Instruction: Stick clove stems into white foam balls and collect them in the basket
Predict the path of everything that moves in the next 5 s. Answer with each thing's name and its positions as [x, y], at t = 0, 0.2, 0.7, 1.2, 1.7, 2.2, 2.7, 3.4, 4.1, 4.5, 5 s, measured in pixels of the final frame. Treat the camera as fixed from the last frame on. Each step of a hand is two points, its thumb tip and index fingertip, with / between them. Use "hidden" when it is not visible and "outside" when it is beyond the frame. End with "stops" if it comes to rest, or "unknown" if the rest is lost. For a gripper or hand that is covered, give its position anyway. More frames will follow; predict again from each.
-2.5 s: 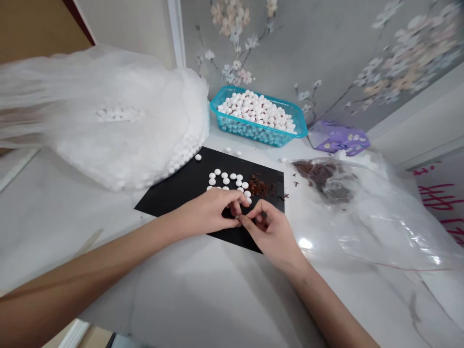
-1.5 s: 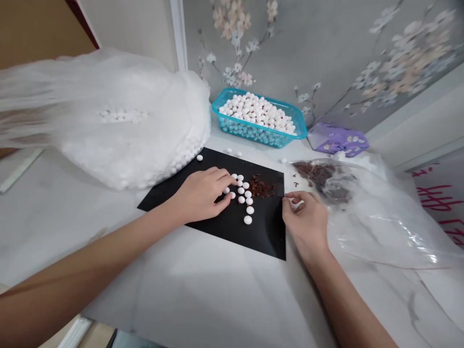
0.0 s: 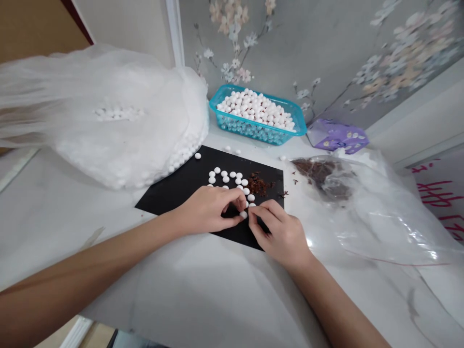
white foam ball: [244, 215] [243, 215] [243, 215] [242, 217] [240, 212] [238, 206] hidden hidden hidden hidden hidden
white foam ball: hidden hidden hidden hidden hidden [217, 189] [238, 205] [240, 224] stops
brown clove stem: hidden hidden hidden hidden hidden [268, 194] [267, 195] [245, 223] stops
left hand: [240, 218]/[242, 211] [240, 217]/[240, 211] [242, 218]/[238, 208] [242, 219]/[236, 209] [237, 214]/[240, 209] [217, 192]/[217, 187] [238, 208]/[238, 203] [238, 228]/[238, 226] stops
right hand: [255, 215]/[248, 215] [254, 216]/[247, 217] [254, 219]/[245, 216] [255, 227]/[246, 228] [271, 196]/[270, 193] [271, 196]/[269, 197] [271, 195]/[271, 198] [245, 220]/[250, 230] [244, 220]/[252, 228] [242, 220]/[251, 228] [268, 200]/[266, 196]

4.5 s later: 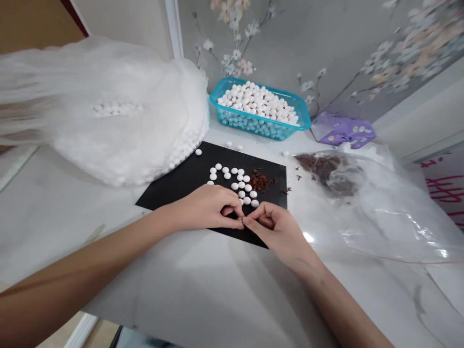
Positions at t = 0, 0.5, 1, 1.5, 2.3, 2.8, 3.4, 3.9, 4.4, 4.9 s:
white foam ball: [241, 221] [241, 221] [241, 215] [241, 211] [250, 219] stops
white foam ball: hidden hidden hidden hidden [242, 190] [238, 215] stops
brown clove stem: [242, 220] [244, 221] [243, 216] [243, 210] hidden hidden hidden hidden hidden hidden
brown clove stem: hidden hidden hidden hidden [272, 191] [247, 207] [239, 213] [239, 215] [242, 214] hidden
left hand: [242, 224]/[237, 223] [242, 226]/[238, 222] [241, 217]/[238, 213] [236, 213]/[240, 207] [240, 195]/[240, 189] [239, 220]/[236, 215] stops
right hand: [243, 217]/[253, 225] [270, 196]/[268, 192] [274, 194]/[270, 193] [277, 198]/[274, 196] [276, 193]/[275, 194] [254, 209]/[250, 209] [248, 216]/[241, 216] [249, 223]/[238, 222] [251, 220]/[242, 219] [234, 228]/[239, 224]

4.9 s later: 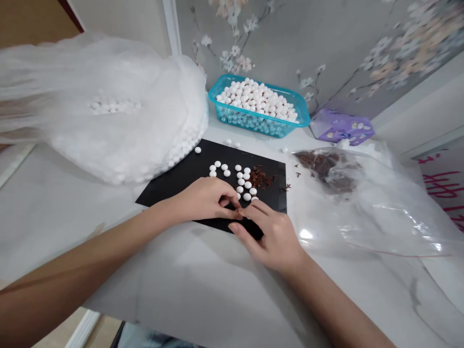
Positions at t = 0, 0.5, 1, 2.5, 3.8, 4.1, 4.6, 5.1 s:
white foam ball: [239, 212] [237, 212] [238, 208] [233, 202] stops
left hand: [242, 217]/[235, 214] [239, 217]/[234, 213] [239, 210]/[235, 206] [242, 210]/[248, 203] [242, 209]/[244, 197] [240, 209]/[242, 198] [243, 208]/[244, 200] [235, 201]/[244, 198]
right hand: [234, 225]/[238, 221] [249, 218]/[238, 217] [272, 191]/[264, 185] [262, 202]/[257, 202] [248, 215]/[245, 218] [244, 213]/[243, 217] [258, 203]/[253, 204] [268, 192]/[266, 191]

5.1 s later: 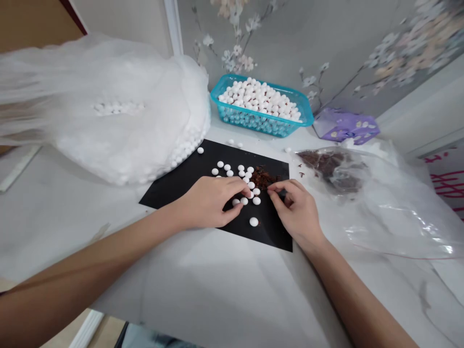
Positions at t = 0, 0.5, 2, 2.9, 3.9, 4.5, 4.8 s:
white foam ball: [215, 171] [215, 171] [215, 171] [215, 172] [238, 189] [240, 215] [243, 208]
brown clove stem: hidden hidden [268, 190] [263, 194] [260, 197] [257, 198] [251, 203]
left hand: [238, 202]/[248, 198] [236, 185]/[239, 182] [244, 210]/[245, 208] [214, 171]/[212, 167] [239, 196]/[238, 189] [239, 219]/[238, 216] [242, 213]/[243, 210]
right hand: [272, 192]/[269, 191] [284, 188]/[280, 187] [273, 192]/[272, 193] [266, 195]/[265, 198] [265, 198]/[262, 198] [264, 201]/[260, 200] [258, 206]/[254, 207]

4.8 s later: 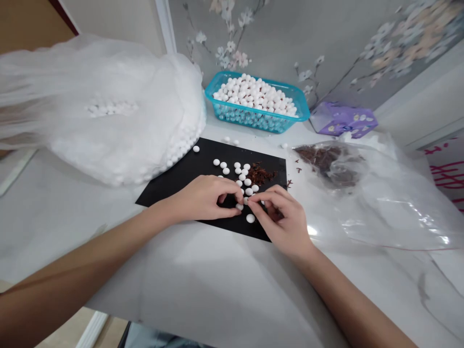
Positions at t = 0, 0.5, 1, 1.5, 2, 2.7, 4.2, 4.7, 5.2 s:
white foam ball: hidden hidden hidden hidden hidden hidden hidden [221, 179] [250, 196]
left hand: [238, 211]/[239, 207] [242, 212]/[241, 197] [243, 212]/[240, 199] [246, 212]/[240, 199] [246, 212]/[241, 199] [246, 213]/[240, 199] [226, 177]/[230, 173] [220, 177]/[216, 178] [250, 213]/[253, 213]
right hand: [254, 203]/[250, 204] [251, 206]/[245, 207] [251, 210]/[246, 212] [249, 213]/[247, 216] [255, 213]/[248, 213] [256, 215]/[246, 216] [267, 180]/[264, 176] [276, 179]/[276, 173] [272, 179]/[268, 177]

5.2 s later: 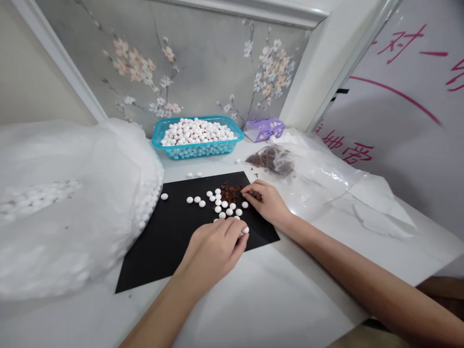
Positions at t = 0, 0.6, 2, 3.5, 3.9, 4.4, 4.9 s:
white foam ball: [236, 218] [232, 220] [231, 221] [231, 222] [230, 219] [216, 221] [216, 221]
left hand: [243, 234]/[245, 232] [231, 225]/[231, 223] [229, 224]/[227, 224] [231, 223]/[228, 226] [229, 223]/[227, 217] [195, 205]/[198, 201] [197, 205]/[197, 202]
right hand: [245, 194]/[241, 194] [254, 194]/[249, 191] [235, 215]/[232, 219] [247, 226]/[237, 229] [246, 198]/[235, 193] stops

